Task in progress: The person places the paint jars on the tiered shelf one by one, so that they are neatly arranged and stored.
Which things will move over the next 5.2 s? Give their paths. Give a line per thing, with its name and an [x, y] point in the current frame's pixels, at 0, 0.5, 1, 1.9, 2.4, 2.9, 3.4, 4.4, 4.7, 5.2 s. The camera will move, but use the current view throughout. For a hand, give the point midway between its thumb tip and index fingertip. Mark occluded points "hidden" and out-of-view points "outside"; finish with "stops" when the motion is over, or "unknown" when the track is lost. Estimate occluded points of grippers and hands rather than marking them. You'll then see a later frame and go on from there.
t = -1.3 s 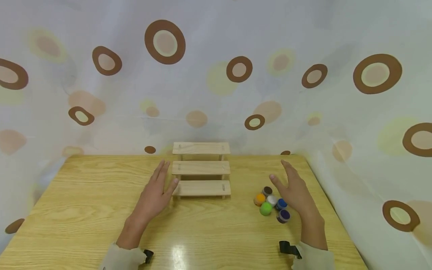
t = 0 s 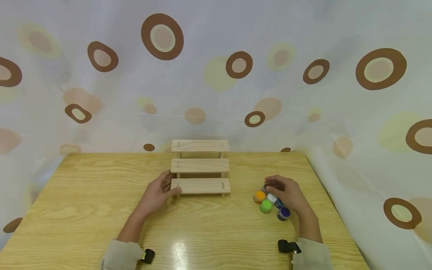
brown paint jar: [267, 188] [267, 188] [265, 186] [264, 184] [264, 181] [258, 176] [243, 176] [203, 183] [193, 181] [188, 181]
right hand: [268, 182] [269, 183] [268, 182] [267, 178] [267, 174] [260, 170] [244, 173] [204, 180] [194, 178] [190, 177]

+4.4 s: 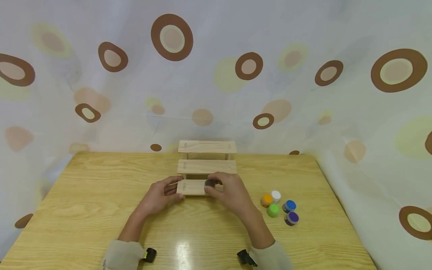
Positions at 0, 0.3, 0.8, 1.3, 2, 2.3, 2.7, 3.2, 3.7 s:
brown paint jar: [210, 184] [199, 183] [194, 182] stops
right hand: [211, 182] [201, 180] [196, 179] [195, 180] [210, 171] [227, 165] [242, 166] [267, 172] [281, 183]

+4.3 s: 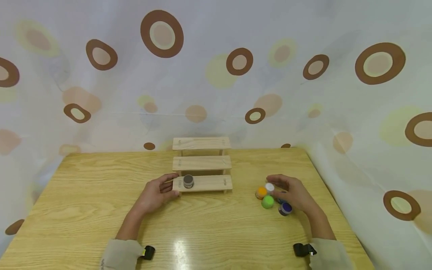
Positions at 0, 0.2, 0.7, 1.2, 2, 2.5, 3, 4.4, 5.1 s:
white paint jar: [269, 188] [269, 188] [270, 186] [266, 178] [238, 176] [220, 180] [215, 180] stops
right hand: [271, 183] [270, 185] [271, 181] [268, 174] [240, 173] [223, 177] [219, 177] [262, 184] [262, 188]

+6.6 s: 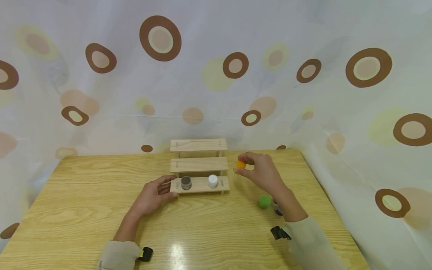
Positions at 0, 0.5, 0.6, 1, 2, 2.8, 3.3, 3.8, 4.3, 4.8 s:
orange paint jar: [240, 166] [217, 156] [212, 156] [196, 156] [187, 160] stops
right hand: [240, 163] [219, 154] [213, 154] [198, 154] [189, 159] [224, 158] [245, 162] [267, 171] [284, 186] [282, 191]

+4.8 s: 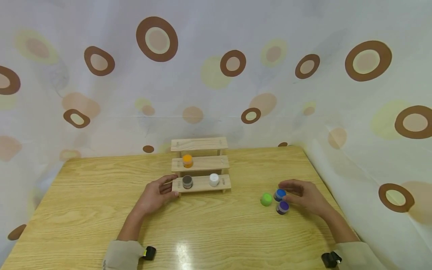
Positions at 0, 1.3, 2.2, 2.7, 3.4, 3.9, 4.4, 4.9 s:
blue paint jar: [280, 195] [263, 172] [232, 162] [222, 161] [213, 159] stops
right hand: [284, 188] [265, 169] [234, 159] [223, 157] [215, 156] [226, 157] [240, 159] [253, 167]

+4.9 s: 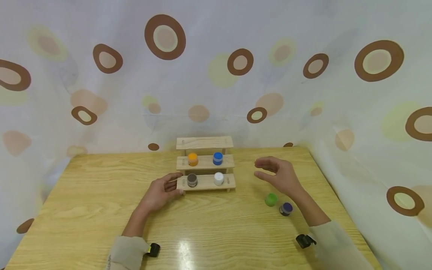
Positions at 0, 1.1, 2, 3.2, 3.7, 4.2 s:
green paint jar: [271, 200] [271, 199] [269, 195] [226, 148] [212, 142] [197, 141]
right hand: [259, 167] [271, 194] [269, 191] [228, 145] [215, 141] [200, 141]

